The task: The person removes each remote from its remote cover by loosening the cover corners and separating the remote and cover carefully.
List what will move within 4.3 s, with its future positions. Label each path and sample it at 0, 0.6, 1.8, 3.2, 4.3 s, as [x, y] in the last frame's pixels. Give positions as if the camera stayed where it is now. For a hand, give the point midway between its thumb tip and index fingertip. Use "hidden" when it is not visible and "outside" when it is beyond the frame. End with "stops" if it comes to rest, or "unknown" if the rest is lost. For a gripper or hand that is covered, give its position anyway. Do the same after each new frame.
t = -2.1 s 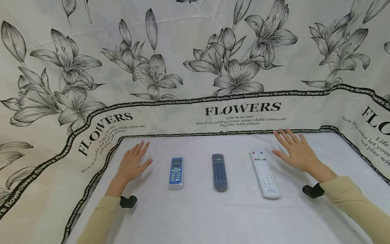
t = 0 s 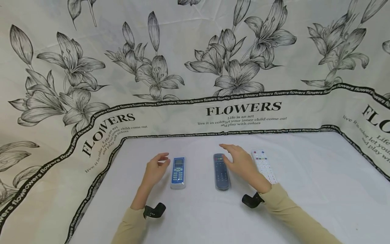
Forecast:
left hand: [175, 156] [178, 156] [180, 161] stops
right hand: [227, 150] [209, 153] [191, 161] [190, 164] [189, 164]

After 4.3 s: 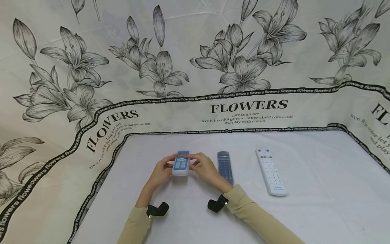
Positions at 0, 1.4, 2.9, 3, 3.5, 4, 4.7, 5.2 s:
right hand: [193, 162] [192, 156] [193, 158] [193, 159] [194, 160] [194, 162] [195, 157] [195, 154]

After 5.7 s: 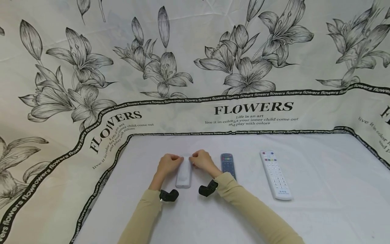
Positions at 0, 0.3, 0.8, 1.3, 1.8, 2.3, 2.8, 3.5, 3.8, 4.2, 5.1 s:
left hand: [187, 158] [187, 157] [186, 155] [185, 153] [183, 154] [182, 152] [181, 151] [179, 154] [179, 156] [179, 157] [180, 160]

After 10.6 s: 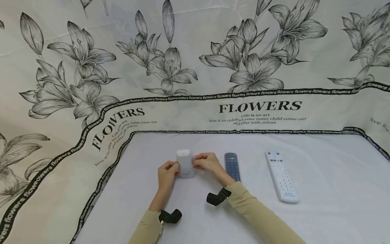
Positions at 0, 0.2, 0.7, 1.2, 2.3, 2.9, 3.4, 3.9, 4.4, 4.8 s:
blue and white remote: [185, 163] [185, 163] [185, 164] [185, 165] [184, 174] [184, 173] [182, 181] [181, 183] [186, 182] [189, 176]
translucent silicone remote cover: [186, 169] [186, 170] [186, 171] [186, 172] [187, 176] [187, 172] [185, 172] [183, 172] [187, 167] [190, 162]
left hand: [185, 165] [185, 165] [185, 167] [185, 168] [185, 171] [184, 170] [184, 173] [184, 170] [185, 167] [191, 170]
right hand: [199, 161] [199, 162] [200, 164] [200, 166] [200, 172] [200, 168] [198, 171] [196, 170] [199, 166] [203, 162]

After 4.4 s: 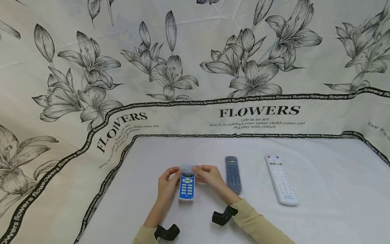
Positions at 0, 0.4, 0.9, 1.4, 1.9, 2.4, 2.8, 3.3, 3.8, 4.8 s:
blue and white remote: [187, 184] [190, 178] [189, 179] [190, 178] [191, 176] [192, 174] [192, 174] [190, 177] [192, 179] [194, 178]
left hand: [186, 169] [192, 172] [192, 175] [194, 175] [194, 174] [195, 172] [196, 173] [195, 176] [197, 176] [198, 177]
right hand: [200, 168] [203, 165] [204, 163] [204, 162] [206, 159] [207, 155] [207, 155] [205, 156] [201, 157] [201, 152]

